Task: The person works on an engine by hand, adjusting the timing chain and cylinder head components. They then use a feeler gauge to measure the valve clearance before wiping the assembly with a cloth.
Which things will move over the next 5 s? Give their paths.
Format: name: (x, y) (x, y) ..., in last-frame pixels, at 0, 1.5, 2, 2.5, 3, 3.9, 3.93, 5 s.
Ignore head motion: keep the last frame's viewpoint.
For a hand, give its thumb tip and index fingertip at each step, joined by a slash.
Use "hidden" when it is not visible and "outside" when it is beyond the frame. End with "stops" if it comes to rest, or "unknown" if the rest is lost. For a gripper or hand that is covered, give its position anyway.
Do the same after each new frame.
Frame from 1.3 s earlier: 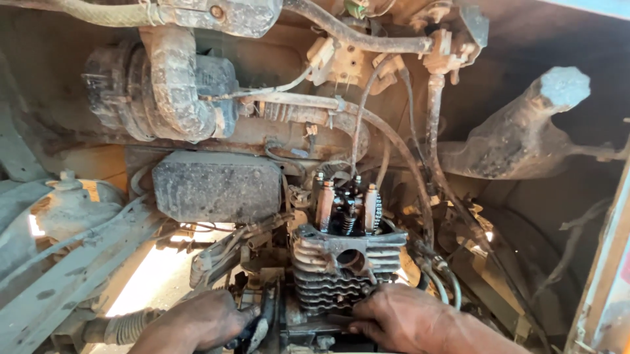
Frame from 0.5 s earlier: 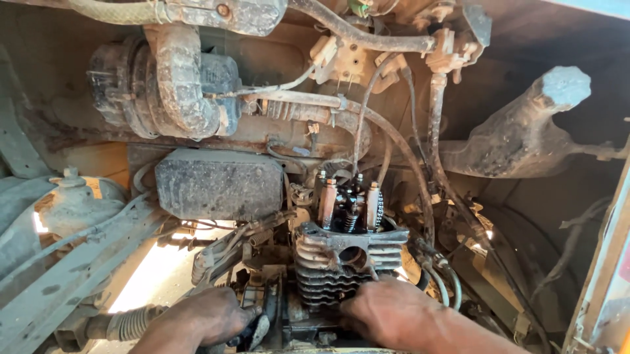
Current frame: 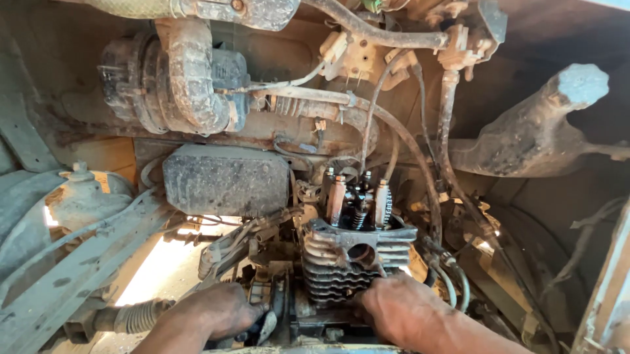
left hand: (243, 313)/(225, 326) (271, 316)/(288, 303) (267, 323)/(283, 311) (274, 302)/(289, 309) (269, 302)/(289, 307) (265, 325)/(283, 311) stops
right hand: (370, 312)/(370, 313) (344, 309)/(357, 304) (379, 341)/(386, 331) (388, 329)/(367, 314) (377, 327)/(348, 315) (380, 322)/(349, 309) (378, 324)/(347, 312) (374, 323)/(345, 310)

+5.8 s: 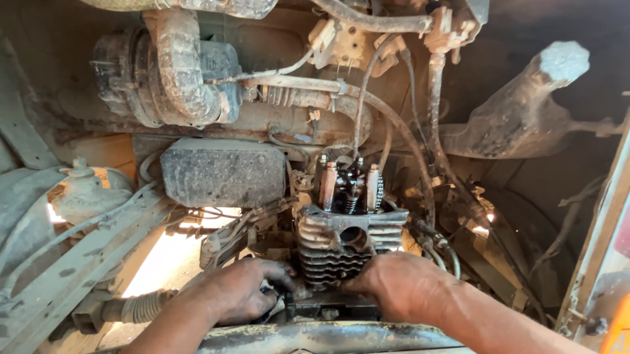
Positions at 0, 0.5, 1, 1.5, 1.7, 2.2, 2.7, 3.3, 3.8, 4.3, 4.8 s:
flat metal feeler gauge blade: (331, 291) (322, 287) (326, 290) (327, 292) (323, 286) (329, 293) (318, 295) (323, 290) (327, 289) (332, 289) (334, 290)
left hand: (272, 294)/(287, 289) (274, 275)/(292, 281) (272, 289)/(289, 282) (270, 303)/(287, 292) (277, 294)/(290, 288) (273, 299)/(288, 285) (272, 298)/(286, 290) (272, 302)/(286, 289) (272, 281)/(279, 280) (267, 291)/(286, 283) (265, 286)/(283, 285)
right hand: (384, 295)/(342, 287) (363, 293)/(335, 282) (373, 296)/(332, 288) (369, 298)/(337, 290) (365, 291)/(334, 283) (374, 296)/(338, 291) (363, 303)/(328, 294) (358, 303)/(337, 294) (345, 299)/(335, 296) (352, 299)/(337, 294) (354, 298)/(342, 295)

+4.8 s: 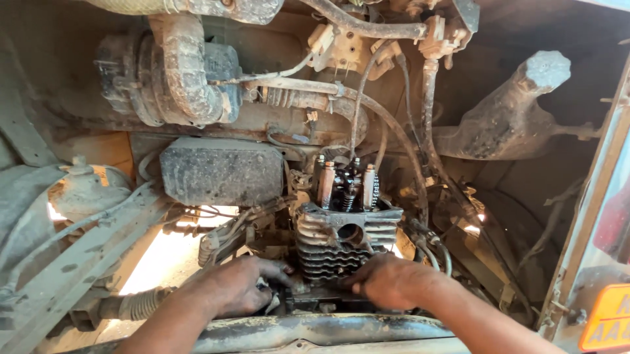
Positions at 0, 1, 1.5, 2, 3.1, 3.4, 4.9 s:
flat metal feeler gauge blade: (333, 285) (357, 290) (356, 293) (361, 286) (358, 287) (360, 291) (362, 291)
left hand: (265, 283)/(282, 282) (269, 298)/(286, 286) (277, 299)/(293, 289) (275, 293)/(291, 282) (272, 296)/(286, 283) stops
right hand: (352, 293)/(340, 290) (366, 291)/(368, 288) (367, 295)/(360, 287) (376, 291)/(371, 284) (370, 294)/(372, 292) (371, 294)/(368, 293) (372, 293)/(374, 295)

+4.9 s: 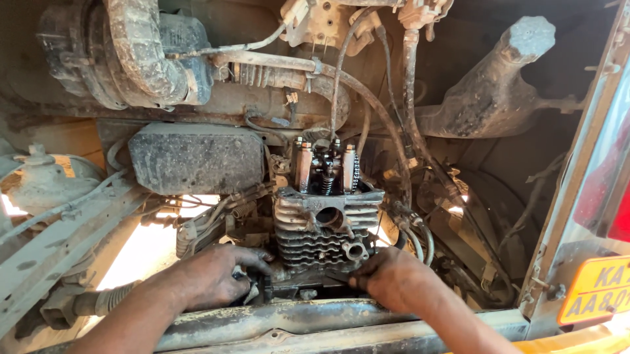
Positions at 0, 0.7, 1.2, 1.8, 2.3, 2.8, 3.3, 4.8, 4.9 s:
flat metal feeler gauge blade: (339, 279) (338, 285) (334, 276) (338, 277) (363, 284) (355, 275) (349, 275) (338, 269) (341, 271)
left hand: (248, 291)/(265, 277) (251, 292)/(267, 280) (246, 283)/(265, 272) (246, 284)/(260, 277) (244, 295)/(263, 284) (238, 300)/(258, 286) (236, 296)/(258, 283) (238, 293)/(256, 280) (250, 286)/(266, 274)
right hand: (349, 281)/(352, 282) (347, 284)/(344, 277) (343, 278)/(358, 284) (357, 282)/(361, 283) (388, 285)/(383, 275) (366, 275)/(368, 273) (362, 279)/(346, 268) (367, 278)/(345, 274) (365, 283)/(354, 280)

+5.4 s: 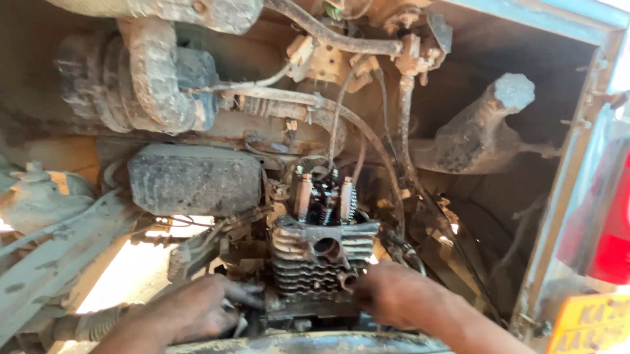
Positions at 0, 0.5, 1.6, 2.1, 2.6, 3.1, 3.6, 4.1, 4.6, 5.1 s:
flat metal feeler gauge blade: (345, 298) (407, 295) (262, 302) (287, 304) (300, 304) (277, 304) (269, 297) (281, 296) (277, 296) (267, 286)
left hand: (233, 320)/(246, 309) (248, 303)/(245, 295) (261, 326)/(259, 298) (271, 319)/(274, 303) (266, 305)/(282, 300) (247, 321)/(259, 304) (215, 305)/(243, 296) (237, 295)/(264, 292) (233, 300)/(266, 294) (243, 302)/(247, 297)
right hand: (365, 304)/(365, 303) (403, 297)/(402, 292) (400, 325)/(386, 320) (394, 313)/(380, 312) (402, 305)/(384, 307) (387, 319)/(376, 318) (389, 318)/(381, 319) (397, 319)/(382, 318) (391, 320)/(380, 318) (388, 322)/(378, 322)

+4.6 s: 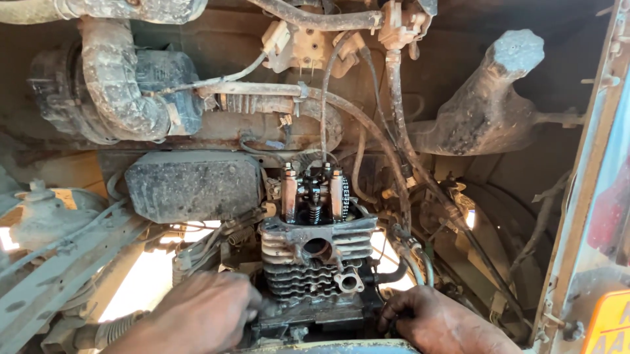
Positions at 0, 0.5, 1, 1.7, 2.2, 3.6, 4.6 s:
flat metal feeler gauge blade: (266, 309) (253, 300) hidden hidden (266, 306) (259, 304) (295, 323)
left hand: (215, 318)/(255, 307) (226, 319)/(231, 313) (221, 306)/(223, 306) (216, 303)/(219, 306) (240, 321)/(246, 308) (256, 310)/(245, 310) (266, 332)/(262, 320)
right hand: (394, 328)/(383, 327) (391, 331)/(381, 330) (390, 332)/(380, 335) (392, 325)/(382, 330) (401, 326)/(386, 331) (348, 319)/(361, 321) (411, 322)/(402, 321)

